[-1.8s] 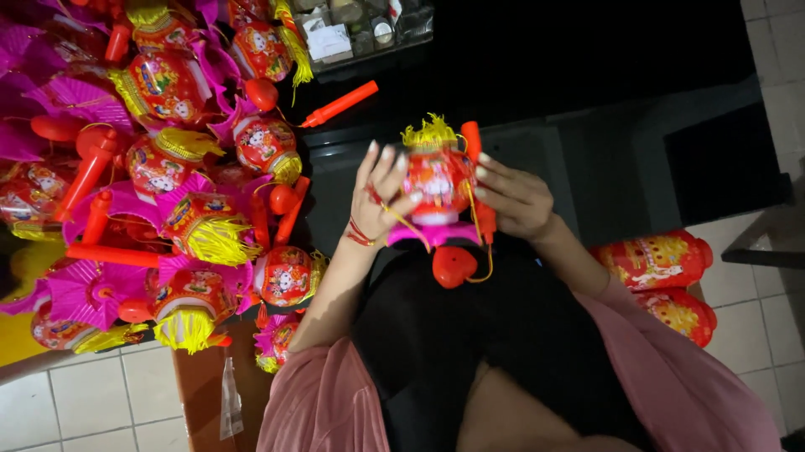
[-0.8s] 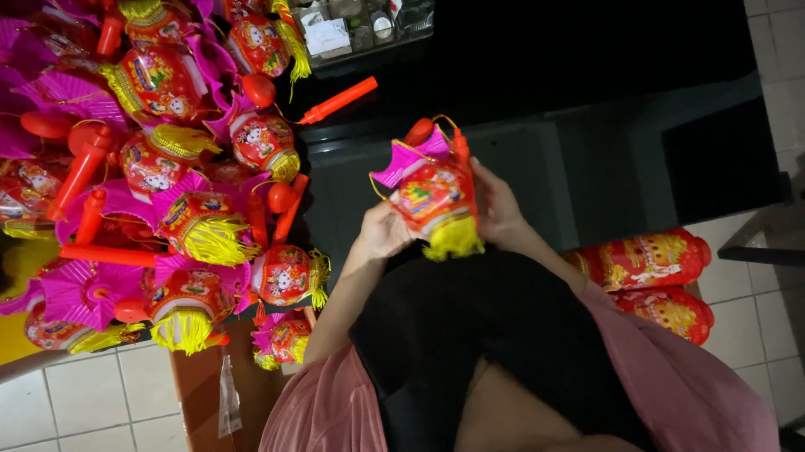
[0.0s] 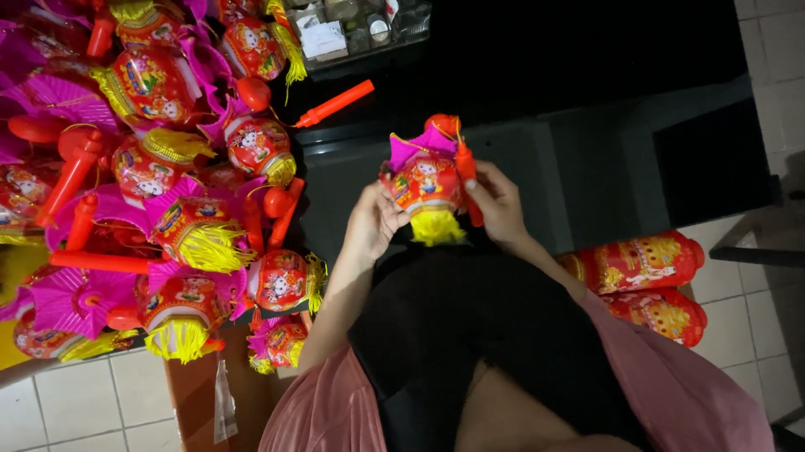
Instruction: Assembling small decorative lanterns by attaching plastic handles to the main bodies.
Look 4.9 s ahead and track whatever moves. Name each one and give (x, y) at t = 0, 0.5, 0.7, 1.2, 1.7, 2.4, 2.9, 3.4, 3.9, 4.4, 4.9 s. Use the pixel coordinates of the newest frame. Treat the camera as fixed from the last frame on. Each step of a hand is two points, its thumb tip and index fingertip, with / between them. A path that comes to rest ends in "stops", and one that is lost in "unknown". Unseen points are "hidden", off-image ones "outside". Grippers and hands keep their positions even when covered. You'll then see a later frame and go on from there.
red lantern with pink roof and yellow tassel: (425, 183) (432, 204) (428, 186) (425, 185) (420, 190) (434, 180) (433, 198) (425, 214) (387, 167) (350, 126) (350, 126)
red plastic handle tube: (469, 181) (472, 187) (476, 181) (469, 184) (465, 185) (474, 180) (488, 210) (487, 197) (467, 177) (456, 177) (458, 182)
left hand: (382, 181)/(409, 184) (416, 192)/(434, 193) (392, 183)/(427, 189) (389, 185)/(431, 186) (413, 219)/(419, 185) (419, 245)/(426, 186) (433, 251)/(412, 175) (372, 203)/(391, 161) (349, 175)/(398, 169) (403, 223)/(425, 194) (439, 159)/(445, 144)
right hand: (467, 182)/(464, 164) (481, 165)/(456, 170) (486, 162)/(460, 169) (478, 157)/(448, 165) (464, 180)/(459, 170) (476, 216)/(471, 198) (491, 239)/(472, 190) (495, 183)/(474, 177) (473, 161)/(446, 168) (457, 165)/(448, 175) (465, 170)/(453, 185)

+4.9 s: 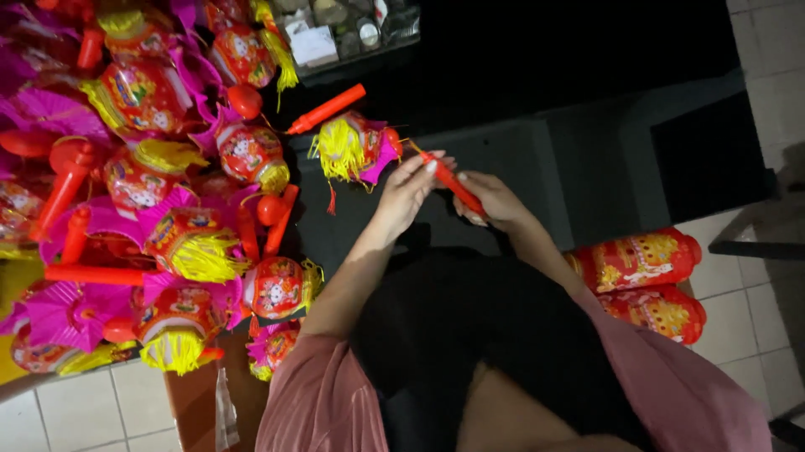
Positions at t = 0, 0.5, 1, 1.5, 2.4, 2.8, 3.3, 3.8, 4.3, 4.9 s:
red plastic handle tube: (454, 186) (439, 166) (439, 162) (442, 172) (439, 163) (436, 166) (436, 167) stops
left hand: (434, 164)/(440, 148) (413, 158)/(418, 144) (410, 155)/(415, 141) (406, 155)/(413, 143) (406, 155)/(410, 139) (407, 157)/(411, 143) (405, 156)/(410, 142) (402, 155)/(408, 144) (399, 151)/(407, 146) (400, 135)/(411, 132)
right hand: (461, 174)/(449, 189) (468, 172)/(465, 173) (473, 166)/(472, 180) (488, 169)/(473, 180) (463, 175)/(467, 174) (465, 173)/(467, 185) (453, 180)/(457, 182) (452, 184)/(455, 182) (448, 186)/(454, 172) (446, 190)/(447, 181)

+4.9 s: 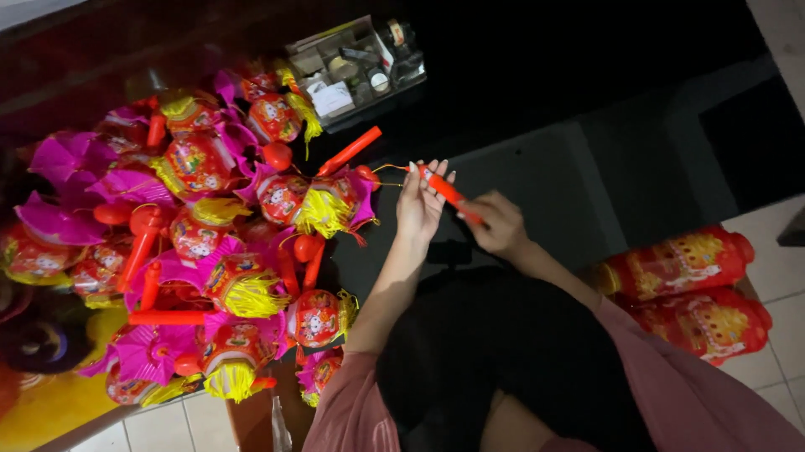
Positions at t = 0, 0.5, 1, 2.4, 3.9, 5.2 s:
red plastic handle tube: (453, 197) (450, 200) (494, 169) (464, 182) (444, 193) (445, 187)
pair of blue and white batteries: hidden (435, 196) (440, 199) hidden (450, 167) (450, 167)
left hand: (414, 166)/(424, 162) (425, 172)/(444, 172) (434, 172)/(453, 173) (413, 175)/(426, 169) (414, 172)/(422, 161) (429, 178)/(421, 159)
right hand: (461, 213)/(460, 205) (447, 199)/(453, 186) (515, 140)/(499, 150) (453, 183)/(463, 157) (446, 206)/(451, 195) (450, 201)/(456, 183)

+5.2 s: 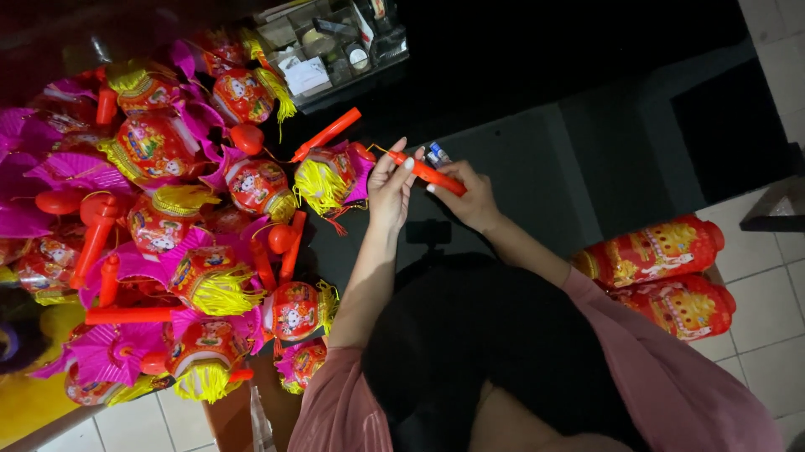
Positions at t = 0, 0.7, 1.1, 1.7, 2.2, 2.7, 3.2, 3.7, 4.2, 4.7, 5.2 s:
left hand: (412, 164)/(403, 143) (413, 161)/(403, 146) (417, 165)/(405, 143) (415, 164)/(407, 148) (417, 164)/(408, 149) (418, 165)/(410, 150) (418, 165)/(408, 150) (419, 166)/(410, 151) (423, 166)/(414, 151) (426, 169)/(415, 153) (430, 172)/(415, 153)

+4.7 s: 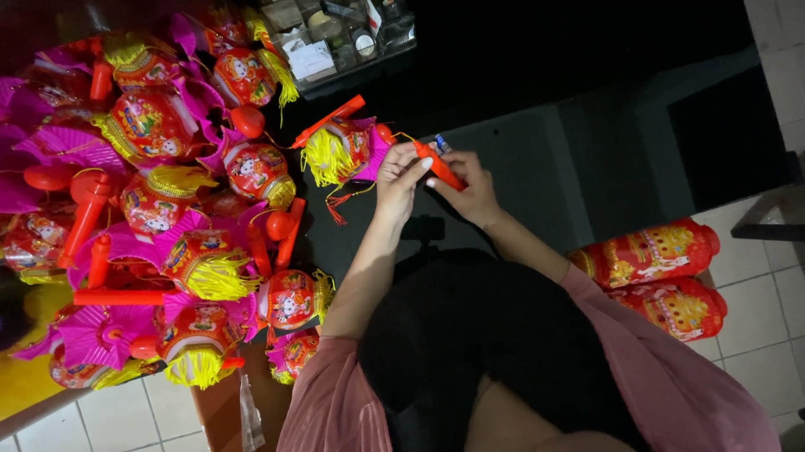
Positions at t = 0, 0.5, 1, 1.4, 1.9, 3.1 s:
red lantern with pink roof and yellow tassel: (341, 149) (341, 149) (342, 177) (422, 203) (404, 195) (412, 235)
red plastic handle tube: (438, 166) (439, 168) (450, 167) (491, 171) (464, 184) (484, 226)
left hand: (431, 161)/(420, 144) (435, 164)/(420, 144) (441, 193)/(425, 166) (431, 248)/(368, 165) (400, 215)/(394, 182) (424, 253)/(399, 212)
right hand: (431, 181)/(443, 156) (434, 181)/(443, 158) (449, 178)/(454, 156) (512, 180)/(463, 148) (467, 170)/(445, 166) (481, 243)/(467, 207)

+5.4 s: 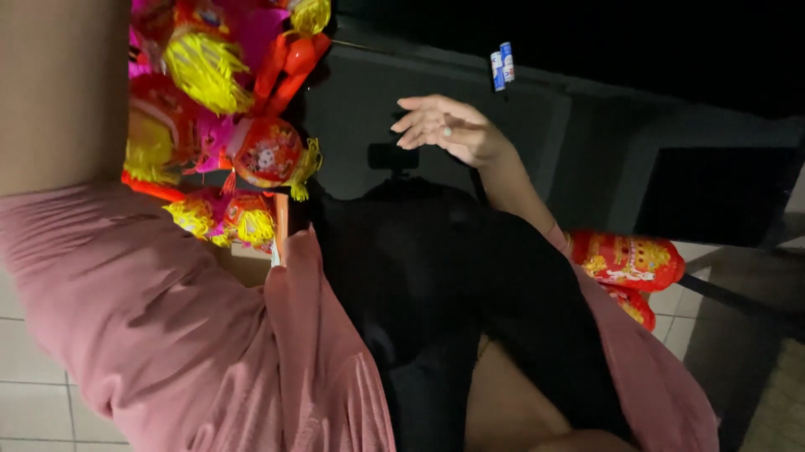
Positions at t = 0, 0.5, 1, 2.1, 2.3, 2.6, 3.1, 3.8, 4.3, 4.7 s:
red lantern with pink roof, heart and handle: hidden hidden outside (530, 79) (504, 83) (473, 83) (440, 71) (448, 85) (481, 78) (441, 95)
right hand: (442, 132)/(402, 102) (435, 133)/(399, 104) (420, 120)/outside (711, 47)/(658, 63) (663, 41)/(615, 67) (586, 62)/(560, 85) (544, 53)/(542, 32) (472, 81)/(489, 38) (495, 93)/(524, 45) (483, 93)/(505, 39)

